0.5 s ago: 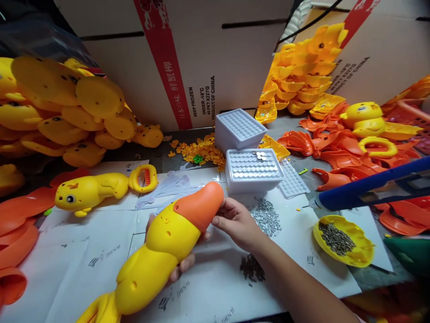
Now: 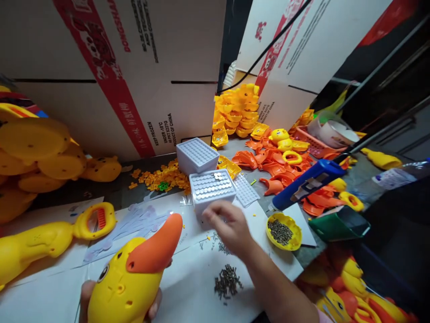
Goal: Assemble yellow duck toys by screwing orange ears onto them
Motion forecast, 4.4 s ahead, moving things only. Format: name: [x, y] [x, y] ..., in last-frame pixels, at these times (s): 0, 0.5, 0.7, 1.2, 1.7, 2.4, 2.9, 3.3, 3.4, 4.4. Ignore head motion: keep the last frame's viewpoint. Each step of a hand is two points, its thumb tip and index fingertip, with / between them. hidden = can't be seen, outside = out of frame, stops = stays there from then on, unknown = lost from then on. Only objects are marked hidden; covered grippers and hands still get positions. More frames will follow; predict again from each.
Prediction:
yellow duck toy with loop handle: hidden hidden [121, 286] [126, 293] outside outside outside outside outside [80, 300]
orange scoop-shaped ear piece: [160, 232] [155, 228] [153, 226] [160, 226] [176, 241] [203, 265] [201, 262] [177, 247] [171, 243] [114, 205]
orange curved ear piece: hidden [241, 158] [242, 158] [251, 149] [190, 226] [186, 247] [183, 245] [181, 245] [179, 245] [72, 209]
right hand: [204, 207]/[205, 213] [243, 164]/[248, 162] [245, 160]/[250, 158] [247, 144]/[252, 143] [187, 237]/[198, 207] [182, 251]/[180, 226] [178, 247]/[177, 225] [175, 245]/[186, 230] [175, 245]/[187, 231] [162, 224]/[159, 224]

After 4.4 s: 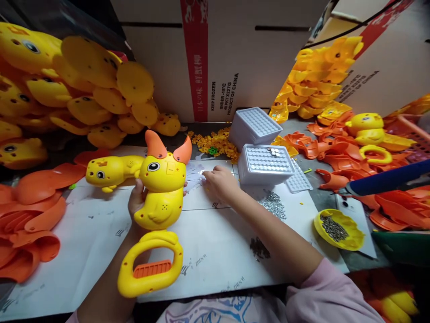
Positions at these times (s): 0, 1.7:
yellow duck toy with loop handle: [160, 208] [191, 226]
orange scoop-shaped ear piece: [183, 151] [222, 176]
orange curved ear piece: [155, 144] [198, 166]
left hand: [135, 174]/[166, 162] [180, 194]/[209, 197]
right hand: [208, 181]/[204, 181] [233, 191]/[234, 195]

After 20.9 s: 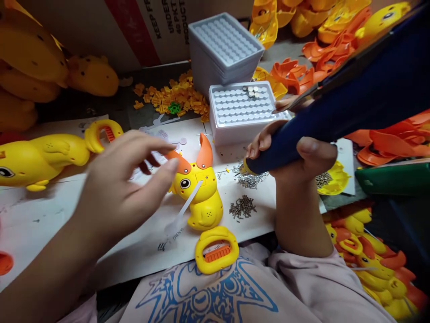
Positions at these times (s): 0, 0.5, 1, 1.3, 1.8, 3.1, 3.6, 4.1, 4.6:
yellow duck toy with loop handle: [206, 209] [191, 227] [182, 227] [190, 217] [189, 220] [190, 221] [192, 220] [194, 221] [191, 224]
orange scoop-shaped ear piece: [204, 153] [198, 165] [132, 162] [175, 155] [173, 160] stops
orange curved ear piece: [179, 161] [180, 161] [180, 145] [198, 156] [199, 160] [198, 158] [200, 157] [199, 158] [199, 161]
blue electric screwdriver: [336, 108] [372, 118] [427, 118] hidden hidden hidden hidden hidden hidden
left hand: [176, 169]/[175, 162] [198, 189]/[187, 186] [111, 177]/[151, 163] [178, 169]/[179, 147] [179, 171]/[166, 144] [185, 173]/[166, 144] [181, 171]/[167, 145] [182, 172]/[166, 146] [187, 175]/[169, 146]
right hand: [304, 141]/[285, 108] [365, 141]/[335, 99] outside/[374, 115] unknown

